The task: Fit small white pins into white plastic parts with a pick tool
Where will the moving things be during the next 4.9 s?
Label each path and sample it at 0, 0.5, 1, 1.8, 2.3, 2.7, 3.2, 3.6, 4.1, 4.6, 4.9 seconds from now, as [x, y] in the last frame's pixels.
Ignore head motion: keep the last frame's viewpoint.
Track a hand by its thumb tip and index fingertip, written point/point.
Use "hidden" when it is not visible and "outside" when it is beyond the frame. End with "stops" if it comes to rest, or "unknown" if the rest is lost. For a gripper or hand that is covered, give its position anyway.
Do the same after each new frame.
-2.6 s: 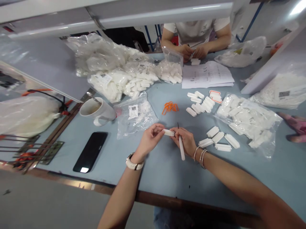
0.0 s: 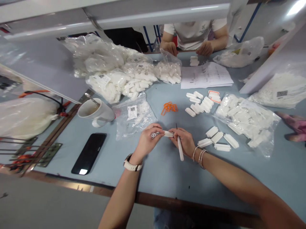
left hand: [163, 133]/[164, 134] [165, 135]/[164, 129] [154, 127]/[155, 128] [160, 132]/[160, 134] [163, 133]/[165, 134] [165, 134]/[164, 132] [157, 134]/[157, 136] [155, 139]/[155, 143] [164, 133]/[165, 135] [165, 133]/[165, 132] [166, 134]/[163, 131]

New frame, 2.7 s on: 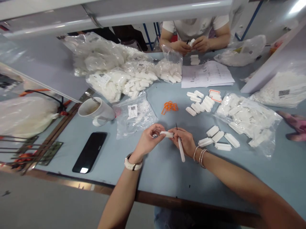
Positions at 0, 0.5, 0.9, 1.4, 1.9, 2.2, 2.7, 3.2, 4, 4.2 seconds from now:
left hand: [166, 133]/[165, 131] [158, 133]/[157, 135] [156, 138]/[156, 142] [165, 133]/[165, 134] [165, 133]/[165, 131] [167, 133]/[164, 130] [158, 136]/[160, 137] [160, 136]/[162, 138] [167, 133]/[167, 133] [167, 133]/[166, 130]

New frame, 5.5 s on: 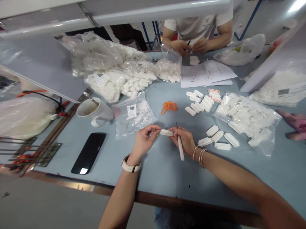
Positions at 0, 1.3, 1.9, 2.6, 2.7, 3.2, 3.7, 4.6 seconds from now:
left hand: [160, 130]/[161, 131] [168, 135]/[167, 129] [152, 125]/[154, 126] [153, 126]/[154, 128] [156, 128]/[157, 128] [167, 133]/[169, 133] [168, 134]/[167, 128] [153, 126]/[155, 127]

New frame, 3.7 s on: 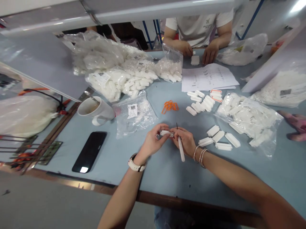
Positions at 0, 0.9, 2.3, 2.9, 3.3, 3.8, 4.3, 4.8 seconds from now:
left hand: [169, 134]/[168, 128] [154, 126]/[155, 127] [168, 133]/[170, 135] [170, 135]/[167, 127] [154, 125]/[155, 125] [159, 129]/[160, 131] [166, 131]/[168, 132] [170, 133]/[172, 133]

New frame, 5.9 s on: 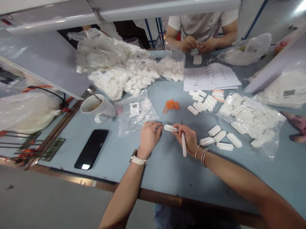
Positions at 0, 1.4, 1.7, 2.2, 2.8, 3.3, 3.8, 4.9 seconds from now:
right hand: [174, 132]/[179, 137] [173, 132]/[177, 138] [173, 132]/[175, 138] [174, 133]/[174, 138] [176, 134]/[171, 136] [174, 132]/[180, 135] stops

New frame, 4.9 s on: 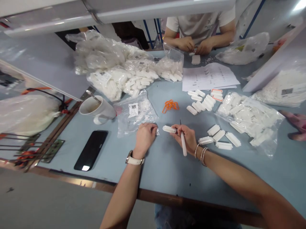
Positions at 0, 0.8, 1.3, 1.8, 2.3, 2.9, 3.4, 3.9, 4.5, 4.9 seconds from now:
small orange plastic clip: hidden hidden hidden hidden hidden hidden hidden [175, 107] [161, 121] [167, 128]
left hand: [156, 128]/[158, 129] [164, 128]/[165, 130] [166, 129]/[166, 131] [166, 129]/[166, 131] [167, 130]/[162, 127] [159, 127]/[163, 124] [168, 119]/[171, 121] [175, 110]/[175, 113] [163, 123]/[163, 126] [169, 128]/[169, 130]

